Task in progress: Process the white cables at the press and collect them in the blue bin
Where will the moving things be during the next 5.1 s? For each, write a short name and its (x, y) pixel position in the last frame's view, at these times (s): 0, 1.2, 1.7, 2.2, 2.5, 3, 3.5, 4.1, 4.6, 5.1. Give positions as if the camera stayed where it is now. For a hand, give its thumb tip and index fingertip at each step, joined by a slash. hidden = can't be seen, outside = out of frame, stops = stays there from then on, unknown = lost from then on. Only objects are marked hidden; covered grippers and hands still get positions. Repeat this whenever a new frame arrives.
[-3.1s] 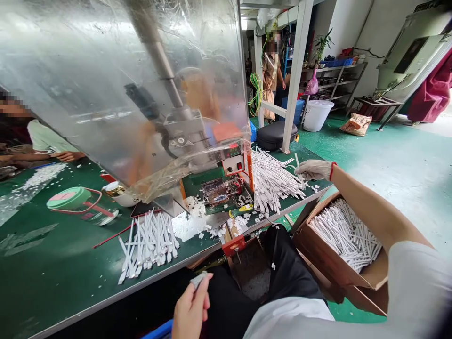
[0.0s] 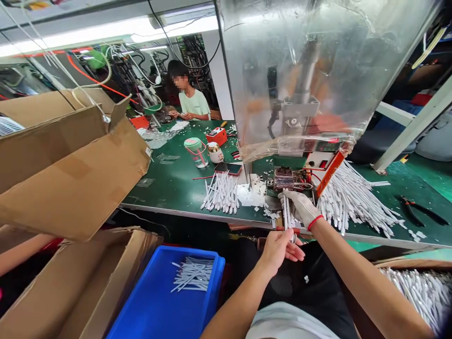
pair of white cables: (287, 214) hidden (220, 193) hidden hidden hidden hidden hidden hidden hidden
pair of white cables: hidden hidden hidden (400, 186) (345, 216) (311, 215) (289, 210) stops
right hand: (283, 191)/(280, 195) (340, 192)/(337, 198) (383, 186)/(383, 192) (393, 189)/(401, 197) (342, 211)/(341, 217) (306, 218)/(308, 224) (286, 206)/(284, 212) (285, 204)/(286, 210) (284, 190)/(282, 192) (285, 191)/(283, 194)

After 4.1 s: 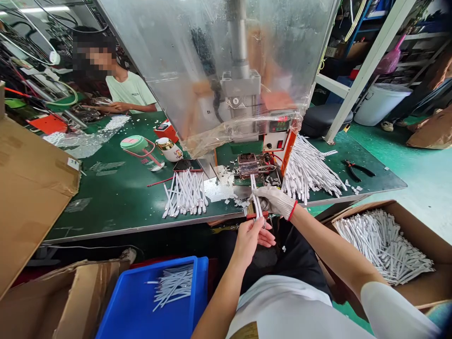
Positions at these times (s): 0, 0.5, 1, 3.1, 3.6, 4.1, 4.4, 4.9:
black and orange cutting pliers: (357, 169) (357, 169) (357, 169) hidden hidden hidden (210, 199) (210, 206)
single white cable: hidden hidden hidden hidden (181, 186) (170, 182) (169, 251) (168, 258)
left hand: (265, 216)/(270, 228) (263, 212)/(273, 226) (262, 213)/(274, 226) (176, 188)/(176, 190) (182, 180)/(179, 184) (174, 181)/(170, 179) (177, 216)/(176, 207) (180, 227)/(180, 217)
right hand: (251, 191)/(254, 197) (250, 177)/(248, 179) (251, 178)/(250, 181) unknown

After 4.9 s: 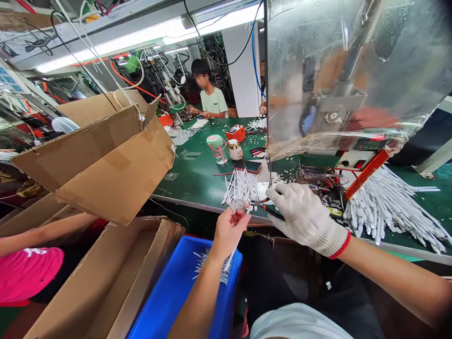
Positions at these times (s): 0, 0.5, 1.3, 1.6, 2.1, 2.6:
black and orange cutting pliers: (267, 206) (276, 204) (280, 242) (284, 245) (284, 253) (282, 257)
left hand: (250, 215)/(249, 207) (253, 215)/(251, 209) (228, 192)/(226, 187) (227, 190)/(224, 185) (232, 187)/(229, 183) unknown
right hand: (270, 211)/(272, 196) (277, 212)/(283, 200) (283, 250)/(280, 236) (285, 253)/(280, 240) (284, 262)/(280, 247) (282, 267)/(277, 251)

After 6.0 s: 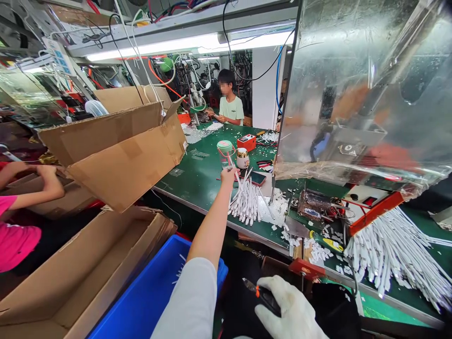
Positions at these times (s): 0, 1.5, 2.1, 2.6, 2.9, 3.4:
black and orange cutting pliers: (262, 296) (266, 271) (264, 271) (271, 244) (265, 246) (270, 273)
small bunch of white cables: hidden (236, 292) (235, 283) (244, 273) (247, 286) (238, 289)
right hand: (266, 308)/(259, 288) (267, 272)/(267, 249) (269, 276)/(267, 257) (263, 254)/(260, 245) (258, 258)/(254, 250) (272, 276)/(271, 252)

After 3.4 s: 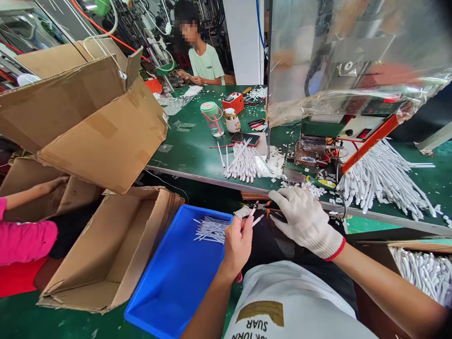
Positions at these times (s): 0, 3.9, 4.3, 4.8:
black and orange cutting pliers: (273, 211) hidden outside outside
pair of white cables: hidden outside (343, 194) (322, 198)
left hand: (252, 220)/(252, 222) (290, 232)/(283, 232) (339, 221)/(337, 232) (314, 229)/(315, 232)
right hand: (275, 212)/(272, 196) (445, 170)/(442, 175) (341, 203)/(336, 209) (321, 193)/(319, 199)

